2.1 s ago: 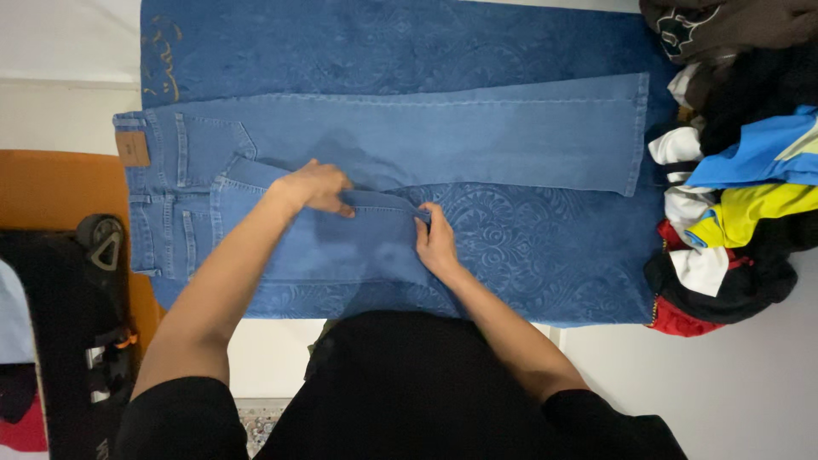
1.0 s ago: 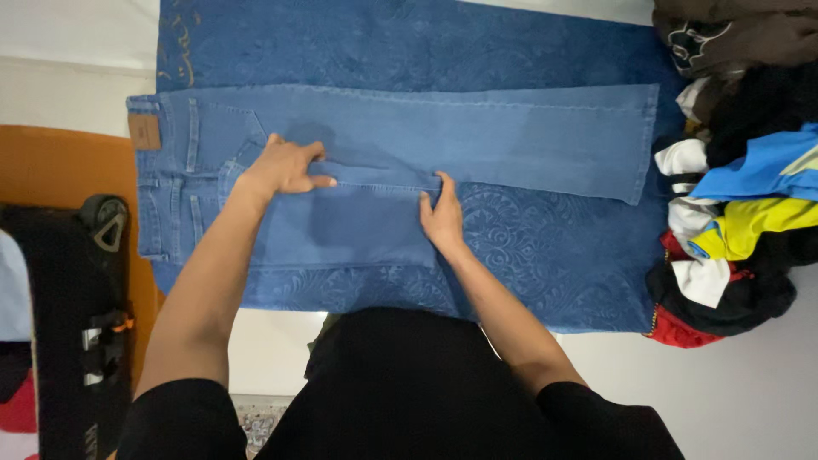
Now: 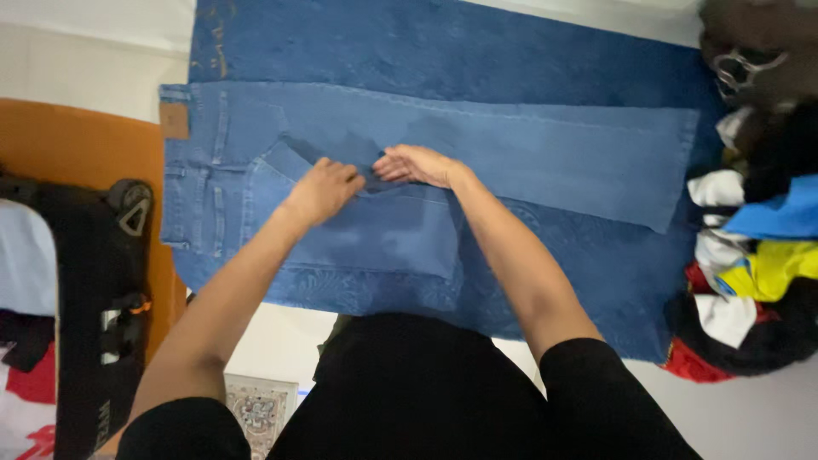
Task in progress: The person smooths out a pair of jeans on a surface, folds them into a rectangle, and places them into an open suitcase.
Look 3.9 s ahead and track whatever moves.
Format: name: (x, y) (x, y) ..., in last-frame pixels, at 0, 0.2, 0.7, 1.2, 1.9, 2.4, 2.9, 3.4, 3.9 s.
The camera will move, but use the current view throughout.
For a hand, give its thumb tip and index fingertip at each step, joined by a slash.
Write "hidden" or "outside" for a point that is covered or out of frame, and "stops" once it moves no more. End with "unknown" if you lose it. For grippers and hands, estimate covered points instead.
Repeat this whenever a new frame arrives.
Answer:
light blue jeans: (390, 172) (390, 173) (385, 175) (388, 173) (382, 181) (378, 178) (381, 172) (385, 174) (324, 196)
left hand: (349, 198)/(355, 186) (349, 207)/(361, 198) (365, 196)/(359, 177) (404, 212)/(406, 191) (277, 164)/(262, 137) (358, 191)/(342, 159) (449, 251)/(456, 221) (454, 247)/(458, 215) (404, 166)/(406, 145)
right hand: (393, 149)/(379, 166) (407, 157)/(395, 174) (456, 217)/(453, 203) (427, 233)/(439, 207) (416, 243)/(427, 209) (425, 247)/(429, 215) (645, 204)/(684, 201) (637, 195)/(643, 197) (419, 236)/(424, 230)

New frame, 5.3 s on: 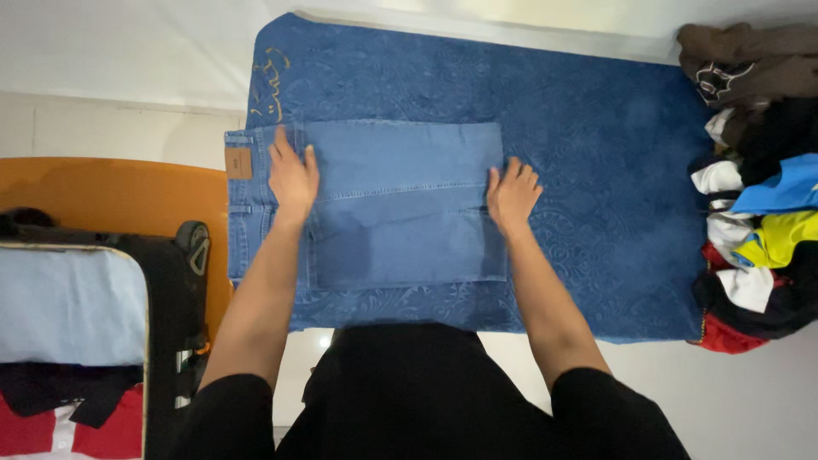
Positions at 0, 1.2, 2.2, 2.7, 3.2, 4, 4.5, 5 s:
light blue jeans: (371, 202) (361, 211) (377, 213) (379, 219) (372, 221) (378, 219) (392, 229) (422, 253)
left hand: (312, 149)/(285, 129) (245, 216)/(226, 218) (325, 274)/(291, 234) (296, 233)/(287, 205) (293, 208)/(303, 186) (266, 174)/(295, 164) (267, 235)/(287, 220) (341, 238)/(353, 232)
right hand: (491, 173)/(509, 167) (334, 229)/(322, 197) (300, 203)/(302, 177) (321, 188)/(335, 152) (283, 288)/(277, 267) (302, 305)/(287, 283) (402, 319)/(399, 301) (497, 336)/(502, 313)

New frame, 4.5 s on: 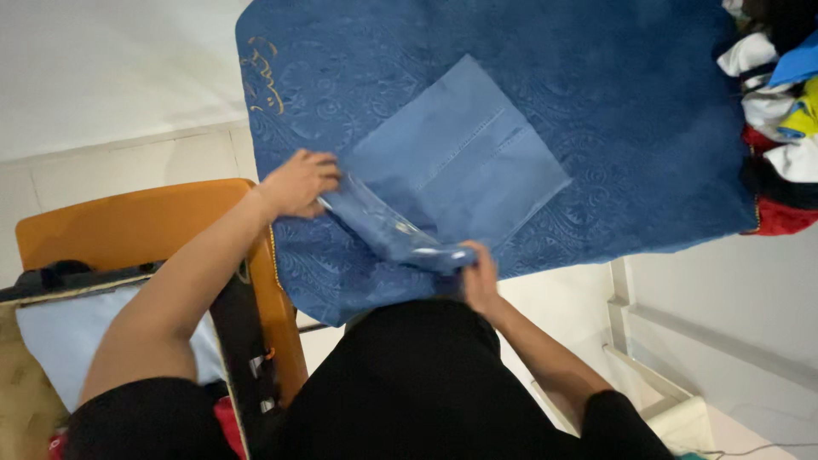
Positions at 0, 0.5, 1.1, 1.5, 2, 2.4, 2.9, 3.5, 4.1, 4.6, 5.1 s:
light blue jeans: (441, 172) (479, 187) (491, 160) (492, 160) (485, 170) (496, 175) (493, 180) (498, 182) (487, 175) (490, 173) (494, 174)
left hand: (322, 205)/(337, 186) (398, 186)/(406, 181) (453, 97)/(438, 82) (449, 103)/(421, 96) (427, 168)/(411, 163) (453, 227)/(448, 210) (499, 238)/(510, 202) (498, 241)/(503, 227) (494, 232)/(499, 228) (498, 229)/(506, 223) (506, 211)/(519, 185)
right hand: (469, 262)/(462, 245) (574, 253)/(571, 233) (577, 156)/(592, 151) (569, 154)/(590, 154) (549, 191)/(567, 194) (552, 190)/(571, 175) (548, 260)/(562, 236) (536, 248)/(538, 243) (504, 232)/(504, 223) (491, 233)/(491, 224) (486, 229)/(494, 233)

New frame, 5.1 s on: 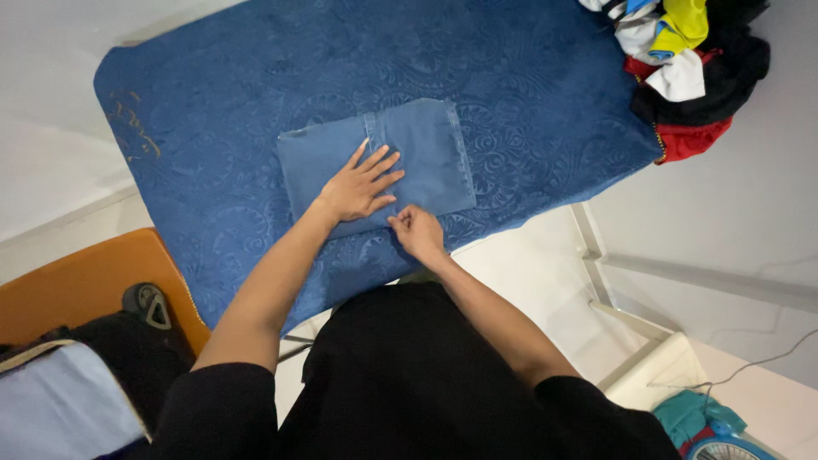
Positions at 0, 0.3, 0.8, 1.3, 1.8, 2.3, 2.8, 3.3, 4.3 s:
left hand: (394, 200)/(402, 171) (391, 164)/(393, 142) (390, 143)/(389, 112) (393, 116)/(376, 115) (385, 110)/(376, 119) (290, 184)/(277, 181) (302, 218)/(297, 233) (300, 211)/(283, 201) (406, 213)/(402, 180)
right hand: (388, 220)/(400, 222) (411, 196)/(417, 187) (428, 184)/(441, 151) (440, 100)/(448, 100) (406, 99)/(419, 114) (334, 114)/(344, 115) (262, 137)/(290, 134) (309, 177)/(303, 150) (458, 182)/(466, 190)

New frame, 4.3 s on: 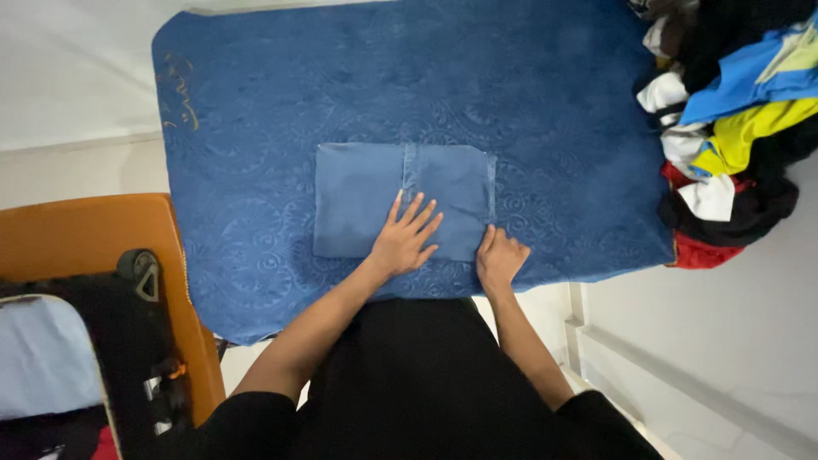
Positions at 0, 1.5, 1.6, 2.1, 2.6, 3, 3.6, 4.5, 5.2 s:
light blue jeans: (404, 202) (403, 125) (397, 118) (390, 169) (385, 168) (387, 165) (387, 167) (387, 168) (385, 173)
left hand: (437, 248)/(441, 216) (325, 138)/(321, 107) (316, 153)/(315, 123) (354, 230)/(346, 208) (396, 219)/(393, 190) (396, 219)/(395, 191) (396, 220)/(395, 195) (368, 236)/(378, 223) (370, 240)/(385, 223)
right hand: (490, 228)/(495, 236) (485, 153)/(490, 130) (484, 169)/(482, 149) (430, 240)/(429, 221) (415, 195)/(404, 180) (393, 126)/(402, 134) (398, 118)/(410, 129) (383, 227)/(387, 219) (397, 265)/(390, 240)

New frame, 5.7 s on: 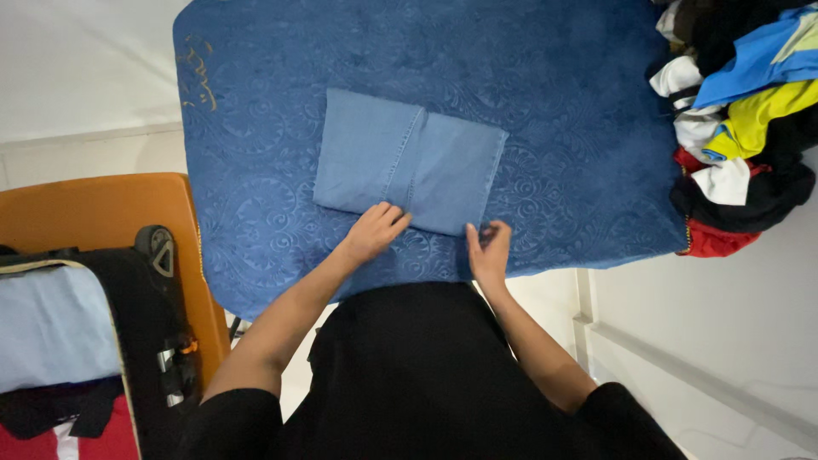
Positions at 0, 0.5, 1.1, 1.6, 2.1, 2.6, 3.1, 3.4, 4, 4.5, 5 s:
left hand: (395, 231)/(409, 216) (396, 235)/(410, 216) (359, 197)/(351, 169) (387, 137)/(384, 120) (439, 104)/(416, 118) (422, 129)/(418, 123) (418, 117)/(418, 109) (414, 118)/(413, 112) (423, 112)/(414, 113) (438, 194)/(440, 163) (427, 193)/(445, 167)
right hand: (467, 232)/(483, 226) (452, 221)/(465, 201) (399, 221)/(386, 197) (396, 223)/(382, 198) (393, 220)/(380, 197) (393, 220)/(381, 197) (435, 129)/(436, 116) (436, 128)/(441, 125) (500, 127)/(509, 142) (442, 196)/(450, 169) (474, 182)/(482, 162)

